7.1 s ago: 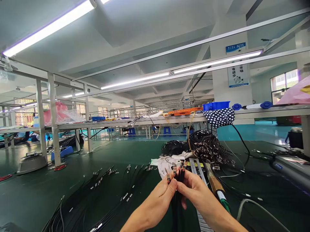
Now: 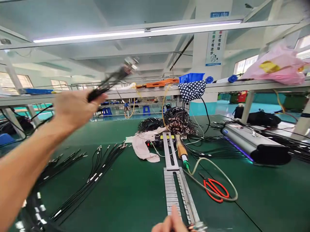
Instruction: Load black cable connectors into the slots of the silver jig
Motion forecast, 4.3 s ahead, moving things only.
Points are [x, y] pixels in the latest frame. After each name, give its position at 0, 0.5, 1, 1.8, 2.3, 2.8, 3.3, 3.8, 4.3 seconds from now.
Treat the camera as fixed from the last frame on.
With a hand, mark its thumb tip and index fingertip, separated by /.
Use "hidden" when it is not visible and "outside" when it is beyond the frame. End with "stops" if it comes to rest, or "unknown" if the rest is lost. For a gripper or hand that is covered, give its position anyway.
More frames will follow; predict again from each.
bundle of black cables with metal connectors: [99, 92] [125, 178] [125, 177] [118, 179] [120, 179] [115, 177] [116, 174] [116, 173] [127, 176]
left hand: [109, 100]/[95, 107] [157, 187]/[150, 188] [152, 183]/[150, 186] [156, 194]/[154, 190] [128, 187]/[136, 180] [134, 171]/[133, 175] [138, 175]/[136, 178] [140, 179]/[142, 178] [164, 176]/[163, 179]

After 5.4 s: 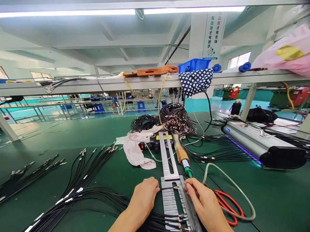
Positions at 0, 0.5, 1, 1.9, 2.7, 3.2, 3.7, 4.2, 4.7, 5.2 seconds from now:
left hand: [157, 186]/[157, 193] [159, 187]/[158, 193] [162, 190]/[157, 189] [158, 189]/[158, 197] [160, 190]/[163, 195] [162, 201]/[167, 195] [159, 201]/[160, 206] [160, 192]/[161, 202] [162, 195]/[166, 200] [164, 202]/[169, 200]
right hand: [187, 184]/[184, 188] [179, 197]/[169, 181] [178, 197]/[167, 186] [188, 179]/[185, 176] [182, 191]/[175, 179] [179, 202]/[169, 188] [189, 178]/[185, 177] [189, 179]/[186, 179] [184, 190]/[178, 183] [181, 214]/[168, 197]

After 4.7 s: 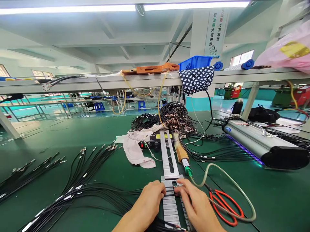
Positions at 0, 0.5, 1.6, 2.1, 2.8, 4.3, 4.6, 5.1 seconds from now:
left hand: [160, 194]/[165, 199] [163, 201]/[168, 199] [158, 197]/[161, 199] [160, 201]/[165, 201] [158, 211]/[163, 210] [158, 201]/[160, 207] [153, 202]/[154, 205] [156, 201]/[154, 206]
right hand: [183, 189]/[177, 182] [179, 214]/[167, 196] [190, 176]/[188, 177] [187, 189]/[181, 182] [179, 195]/[173, 189] [192, 178]/[188, 180] stops

